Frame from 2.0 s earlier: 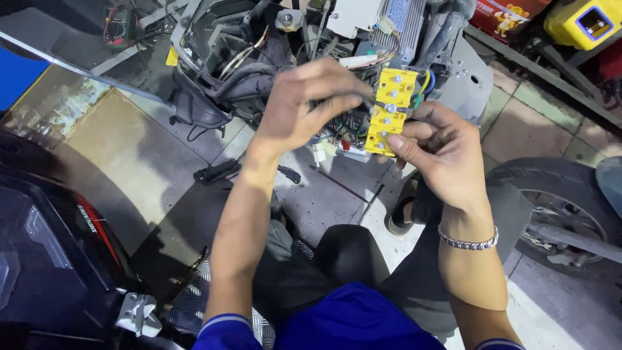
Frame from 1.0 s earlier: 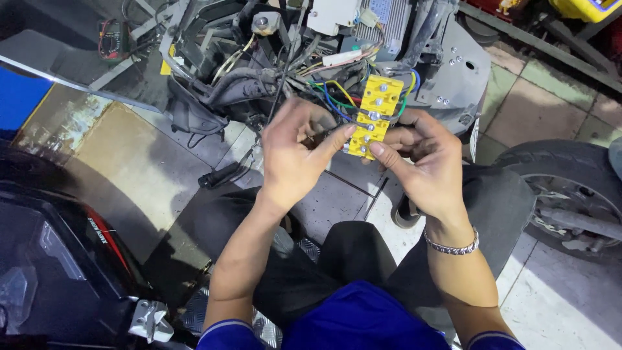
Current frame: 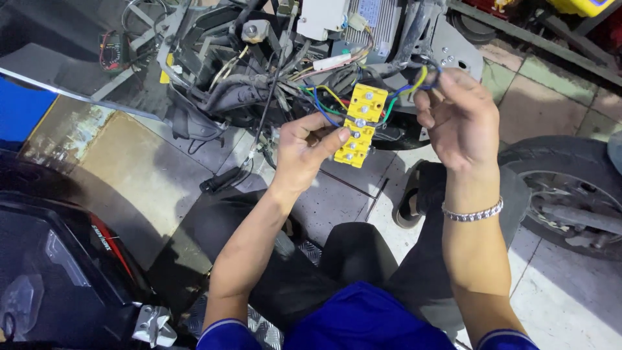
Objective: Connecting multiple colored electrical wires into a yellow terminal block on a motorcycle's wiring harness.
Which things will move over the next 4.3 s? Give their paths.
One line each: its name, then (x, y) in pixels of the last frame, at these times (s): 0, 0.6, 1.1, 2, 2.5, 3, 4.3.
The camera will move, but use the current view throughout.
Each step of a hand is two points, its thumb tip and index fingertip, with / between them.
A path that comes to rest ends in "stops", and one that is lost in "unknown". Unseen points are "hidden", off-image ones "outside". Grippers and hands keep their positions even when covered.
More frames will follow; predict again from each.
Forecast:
yellow terminal block: (360, 124) (364, 113) (368, 117) (369, 115) (374, 116) (379, 114) (380, 112)
blue harness wire: (323, 109) (325, 107) (328, 107) (330, 106) (334, 107) (341, 104) (340, 102)
blue motor wire: (400, 91) (379, 126) (381, 125) (399, 128) (399, 128) hidden hidden
yellow motor wire: (421, 78) (404, 107) stops
small silver nut: hidden hidden hidden (439, 97) (424, 117) (373, 124) (377, 123)
left hand: (353, 136)/(349, 125) (355, 129)/(354, 119) (355, 131)/(357, 119) (359, 137)/(358, 118) (365, 137)/(364, 119) stops
right hand: (447, 73)/(434, 78) (382, 132)/(387, 125) (381, 127)/(389, 124) (452, 104)/(452, 88) (422, 122)/(436, 113) (389, 134)/(376, 122) (383, 142)/(395, 127)

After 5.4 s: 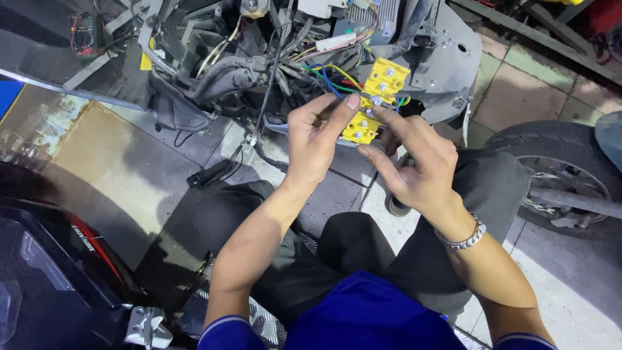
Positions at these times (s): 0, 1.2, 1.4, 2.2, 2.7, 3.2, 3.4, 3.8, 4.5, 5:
yellow terminal block: (376, 101) (376, 105) (372, 110) (368, 108) (358, 103) (352, 107) (352, 110) (353, 118) (361, 107) (362, 102)
blue harness wire: (331, 86) (337, 97) (331, 100) (320, 100) stops
blue motor wire: hidden (402, 113) (402, 116) (401, 112) (398, 109) (396, 112) (392, 116) (378, 111) stops
yellow motor wire: (406, 94) (406, 94) (406, 94) (406, 94) (406, 94) (406, 94) (406, 94) (403, 102) (398, 117) (381, 116)
left hand: (352, 106)/(356, 118) (359, 116)/(351, 103) (360, 120)/(347, 108) (352, 117)/(339, 107) (363, 125)/(351, 110) (354, 130)/(355, 117) (333, 116)/(329, 83) (364, 159)/(345, 90) (373, 159)/(349, 83) (367, 144)/(349, 81)
right hand: (363, 145)/(376, 111) (385, 116)/(378, 113) (379, 120)/(379, 113) (383, 119)/(380, 110) (374, 117)/(371, 108) (367, 122)/(365, 114) (366, 126)/(371, 117) (380, 107)/(377, 105) (401, 115)/(404, 112) (380, 128)/(385, 128)

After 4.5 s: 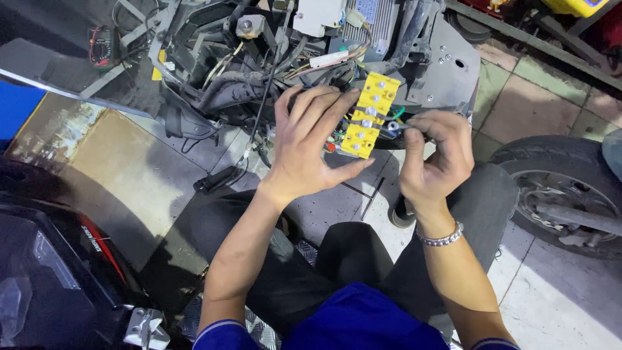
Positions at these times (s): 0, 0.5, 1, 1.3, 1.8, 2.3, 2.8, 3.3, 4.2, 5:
yellow terminal block: (370, 115) (372, 110) (373, 110) (369, 110) (369, 108) (374, 106) (375, 103) (375, 102) (366, 109) (368, 112)
yellow motor wire: (403, 126) (388, 124) (382, 130) (381, 130) (391, 119) (388, 123) (389, 121) (392, 116) (392, 119) (392, 123)
yellow harness wire: (351, 86) (351, 86) (351, 86) (351, 86) (351, 86) (351, 86) (332, 107) (331, 116) (333, 132) (327, 119)
left hand: (380, 166)/(360, 92) (376, 151)/(359, 90) (380, 149)/(360, 89) (380, 149)/(358, 91) (340, 143)/(318, 85) (341, 129)/(348, 116) (339, 126)/(350, 115) (327, 134)/(334, 123) (344, 133)/(342, 124) (351, 140)/(343, 141)
right hand: (409, 125)/(412, 122) (389, 136)/(394, 136) (383, 130)/(393, 128) (378, 129)/(386, 125) (385, 134)/(399, 117) (391, 125)/(403, 115) (396, 120)/(407, 111) (395, 120)/(408, 109) (383, 128)/(409, 124) (367, 133)/(403, 130)

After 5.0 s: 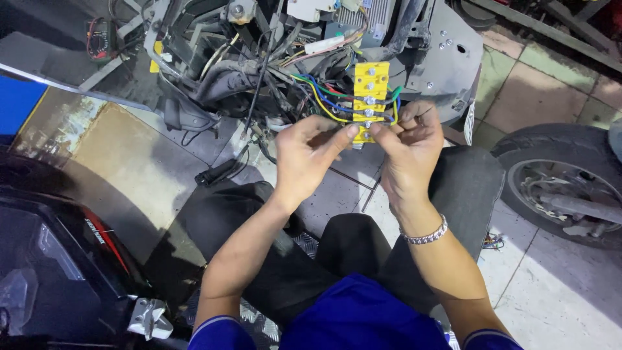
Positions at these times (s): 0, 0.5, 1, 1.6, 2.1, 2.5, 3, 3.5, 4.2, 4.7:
yellow terminal block: (369, 101) (364, 112) (377, 150) (392, 141) (393, 139) (391, 142) (387, 143) (385, 142) (382, 141) (388, 135)
yellow motor wire: (395, 113) (406, 114) (423, 132) stops
yellow harness wire: (326, 110) (324, 114) (344, 146) (347, 136) (346, 134) (346, 137) (346, 138) (344, 135) (346, 134) (354, 128)
small silver nut: hidden hidden (460, 99) (397, 140) (382, 140) (386, 141) (390, 145) (389, 145) (388, 147) (391, 114)
left hand: (352, 132)/(344, 132) (354, 135)/(351, 123) (365, 170)/(365, 154) (377, 165)/(374, 150) (376, 167)/(375, 150) (371, 170)/(371, 150) (370, 169)/(369, 152) (370, 167)/(369, 151) (368, 166)/(367, 149) (376, 160)/(376, 145)
right hand: (369, 123)/(407, 120) (367, 134)/(398, 133) (448, 106)/(453, 101) (394, 158)/(397, 160) (392, 160)/(388, 160) (385, 159)/(390, 162) (384, 162)/(386, 162) (382, 170)/(386, 162) (379, 179)/(385, 163) (395, 163)/(387, 165)

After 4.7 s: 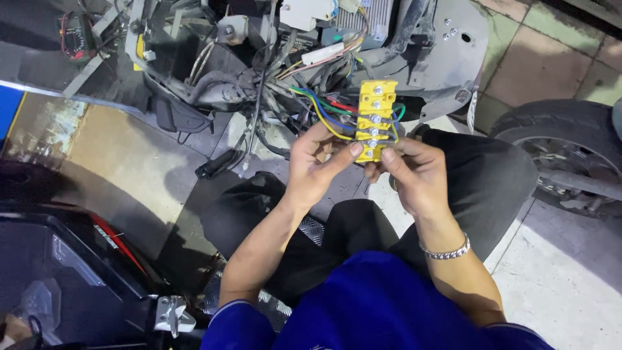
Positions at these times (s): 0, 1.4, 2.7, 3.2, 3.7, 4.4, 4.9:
yellow terminal block: (375, 121) (383, 85) (380, 54) (372, 76) (366, 94) (364, 102) (358, 121)
yellow harness wire: (329, 127) (325, 91) (325, 91) (325, 91) (325, 91) (325, 91) hidden
red wire with ring terminal: hidden (329, 142) (328, 168) (317, 163) (312, 157) (302, 143) (310, 136)
left hand: (363, 150)/(362, 133) (326, 133)/(310, 134) (320, 172)/(300, 175) (319, 162)/(312, 160) (330, 150)/(327, 148) (308, 144)/(313, 148) (335, 115)/(328, 119)
right hand: (385, 149)/(377, 151) (402, 126)/(391, 120) (409, 85)/(395, 88) (393, 116)/(373, 105) (381, 133)/(373, 130) (367, 141)/(360, 136) (356, 151)/(355, 149)

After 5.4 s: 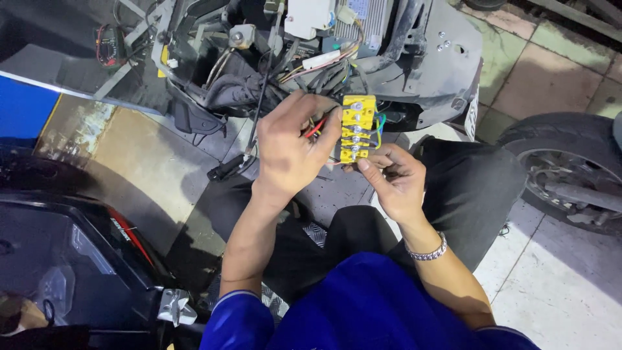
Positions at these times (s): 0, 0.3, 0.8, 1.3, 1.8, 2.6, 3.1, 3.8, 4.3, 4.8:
yellow terminal block: (357, 128) (353, 127) (342, 119) (329, 162) (332, 162) (334, 161) (331, 161) (328, 160) (332, 157) (340, 149)
red wire with ring terminal: (316, 128) (313, 126) (292, 124) hidden hidden hidden hidden hidden hidden hidden
red wire with black sleeve: hidden hidden hidden (303, 122) (304, 116) (317, 116) (294, 121) (297, 127) (312, 123) (300, 127)
left hand: (338, 107)/(333, 111) (334, 108)/(328, 108) (328, 96)/(306, 98) (314, 170)/(321, 153) (318, 173)/(324, 158) (318, 170)/(323, 154) (317, 171)/(321, 154) (316, 151)/(321, 136) (317, 147)/(321, 131) (325, 130)/(327, 118)
right hand: (354, 161)/(354, 157) (352, 160)/(354, 158) (431, 117)/(427, 111) (344, 122)/(328, 112) (332, 92)/(350, 96) (359, 109)/(308, 111) (336, 127)/(331, 117) (366, 145)/(363, 128) (372, 110)/(368, 110) (345, 134)/(351, 129)

